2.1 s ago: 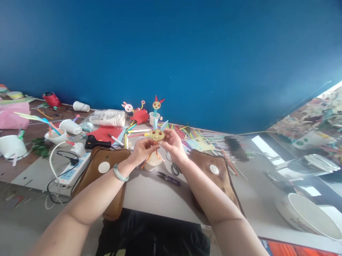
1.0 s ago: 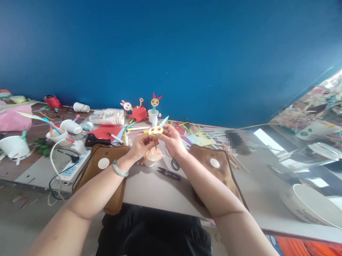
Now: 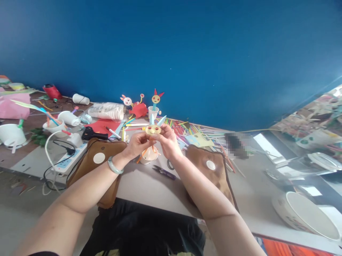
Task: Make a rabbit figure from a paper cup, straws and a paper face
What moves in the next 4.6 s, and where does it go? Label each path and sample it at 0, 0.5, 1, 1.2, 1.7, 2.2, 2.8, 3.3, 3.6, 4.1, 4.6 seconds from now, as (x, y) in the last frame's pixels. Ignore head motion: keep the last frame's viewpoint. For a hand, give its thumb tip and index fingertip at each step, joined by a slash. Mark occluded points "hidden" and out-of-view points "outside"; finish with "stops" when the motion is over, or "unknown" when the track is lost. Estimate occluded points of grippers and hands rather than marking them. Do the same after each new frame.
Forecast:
right hand: (153, 134)/(159, 127) (153, 136)/(156, 124) (152, 140)/(156, 127) (153, 137)/(156, 129) (155, 134)/(154, 136) (156, 131)/(152, 139) (156, 126)/(155, 127) (152, 127)/(153, 129) (155, 127)/(157, 131) (155, 126)/(155, 134) (150, 134)/(150, 134)

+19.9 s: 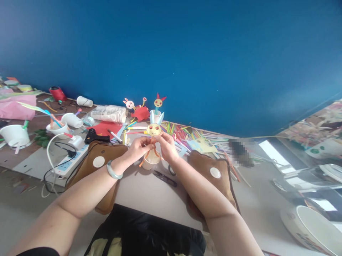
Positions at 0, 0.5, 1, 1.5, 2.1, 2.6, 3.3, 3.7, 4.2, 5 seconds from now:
paper cup rabbit figure with yellow face, blue ears and orange straws: (152, 143) (152, 143) (153, 143) (155, 140) (149, 134) (156, 129) (161, 125) (165, 132) (163, 138) (163, 138)
left hand: (157, 144)/(153, 146) (157, 144)/(154, 145) (156, 145)/(154, 147) (155, 144)/(154, 144) (151, 139)/(151, 138) (152, 140)/(151, 131) (158, 152)/(159, 137) (160, 156)/(160, 140) stops
right hand: (155, 135)/(157, 140) (156, 135)/(158, 140) (154, 136)/(156, 140) (156, 133)/(157, 138) (152, 149)/(151, 132) (149, 148)/(150, 132) (154, 141)/(154, 131) (159, 144)/(156, 142) stops

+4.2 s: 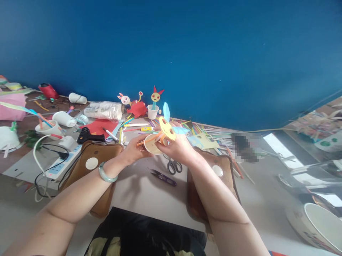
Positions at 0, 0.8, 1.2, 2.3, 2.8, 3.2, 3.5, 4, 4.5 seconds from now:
paper cup rabbit figure with yellow face, blue ears and orange straws: (160, 136) (160, 136) (160, 137) (160, 142) (162, 139) (162, 140) (165, 132) (163, 126) (161, 124)
left hand: (156, 155)/(156, 137) (156, 155)/(156, 138) (157, 155)/(156, 140) (157, 155)/(157, 139) (156, 154)/(156, 138) (157, 154)/(156, 140) (156, 154)/(158, 142) (157, 152)/(158, 139) (156, 148)/(156, 136)

